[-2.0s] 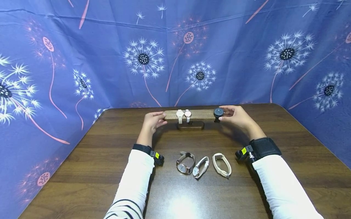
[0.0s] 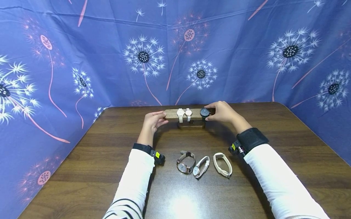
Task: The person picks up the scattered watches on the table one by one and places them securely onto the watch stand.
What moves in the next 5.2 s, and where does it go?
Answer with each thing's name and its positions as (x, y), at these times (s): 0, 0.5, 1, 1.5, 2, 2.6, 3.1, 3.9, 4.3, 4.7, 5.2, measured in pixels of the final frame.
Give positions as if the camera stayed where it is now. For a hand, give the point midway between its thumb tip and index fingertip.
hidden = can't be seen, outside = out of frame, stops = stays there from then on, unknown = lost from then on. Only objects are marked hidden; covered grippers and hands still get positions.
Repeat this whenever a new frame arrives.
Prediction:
black watch: (205, 113) (201, 113) (197, 113) stops
cream strap watch: (223, 165) (223, 165) (223, 165) (223, 165) (223, 165) (223, 165) (222, 165) (211, 133) (204, 127) (202, 129) (201, 122)
left hand: (168, 113) (168, 113) (168, 114) (168, 113) (165, 115) (167, 118) (167, 116) (192, 115) (207, 124) (204, 119) (205, 115)
right hand: (209, 113) (206, 114) (202, 114) (208, 112) (221, 118) (221, 153) (221, 156) (214, 125) (209, 120) (208, 120) (205, 124)

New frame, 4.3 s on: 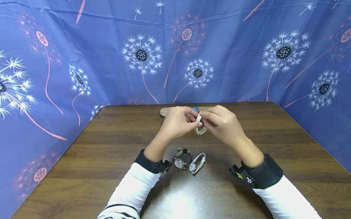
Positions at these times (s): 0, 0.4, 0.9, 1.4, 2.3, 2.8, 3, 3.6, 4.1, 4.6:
cream strap watch: (201, 125) (199, 126) (198, 119) (200, 123) (214, 114) (224, 109) (227, 107) (220, 109) (216, 111) (214, 112)
left hand: (204, 121) (201, 116) (201, 112) (203, 117) (173, 106) (158, 107) (158, 108) (164, 110) stops
right hand: (206, 116) (205, 117) (202, 120) (201, 124) (216, 115) (227, 109) (230, 107) (223, 110) (219, 112) (216, 113)

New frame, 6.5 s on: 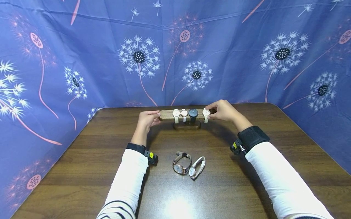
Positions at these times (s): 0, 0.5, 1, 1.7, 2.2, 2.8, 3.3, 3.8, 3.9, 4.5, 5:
white strap watch: (197, 168) (197, 168) (197, 168) (197, 168) (197, 168) (196, 169) (197, 167) (195, 154) (194, 149) (187, 126) (186, 119)
left hand: (163, 113) (163, 113) (163, 113) (162, 112) (173, 125) (174, 130) (175, 131) (180, 133) (183, 135) (188, 128) (186, 117)
right hand: (211, 114) (208, 114) (206, 114) (210, 117) (204, 137) (201, 164) (203, 162) (205, 151) (205, 147) (200, 129) (197, 131)

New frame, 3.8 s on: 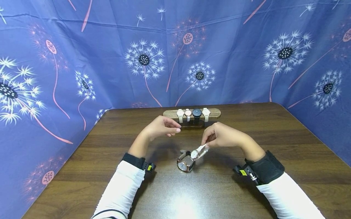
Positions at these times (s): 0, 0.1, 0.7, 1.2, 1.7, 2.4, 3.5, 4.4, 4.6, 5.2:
white strap watch: (199, 153) (197, 147) (190, 125) (189, 118) (191, 116) (195, 122) (223, 109) (220, 112) stops
left hand: (183, 131) (186, 133) (191, 126) (189, 116) (193, 115) (198, 118) (170, 110) (168, 113) stops
right hand: (208, 148) (207, 144) (203, 127) (200, 129) (199, 128) (199, 121) (228, 105) (224, 110) (222, 112) (220, 113)

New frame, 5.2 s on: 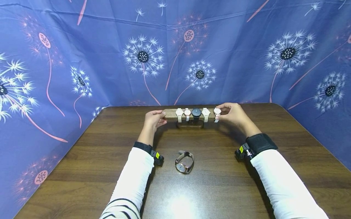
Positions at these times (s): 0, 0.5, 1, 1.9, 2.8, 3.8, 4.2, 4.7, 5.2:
brown strap watch: (184, 162) (184, 162) (184, 162) (184, 162) (185, 163) (186, 122) (189, 123) stops
left hand: (168, 113) (168, 113) (168, 113) (175, 124) (184, 166) (189, 128) (192, 130) (192, 124) (194, 125)
right hand: (220, 114) (218, 114) (218, 115) (224, 116) (204, 140) (204, 127) (200, 131) (201, 130) (198, 132)

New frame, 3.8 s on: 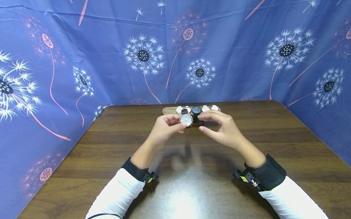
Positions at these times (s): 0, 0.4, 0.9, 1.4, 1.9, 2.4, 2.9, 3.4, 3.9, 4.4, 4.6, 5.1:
brown strap watch: (186, 119) (189, 121) (190, 120) (188, 121) (178, 117) (158, 110) (160, 113) (164, 113) (165, 112) (169, 113) (170, 113) (172, 113)
left hand: (189, 125) (192, 126) (192, 121) (193, 122) (181, 116) (161, 110) (163, 112) (168, 112) (169, 113) (173, 113) stops
right hand: (203, 124) (200, 127) (200, 126) (198, 128) (213, 113) (228, 107) (224, 109) stops

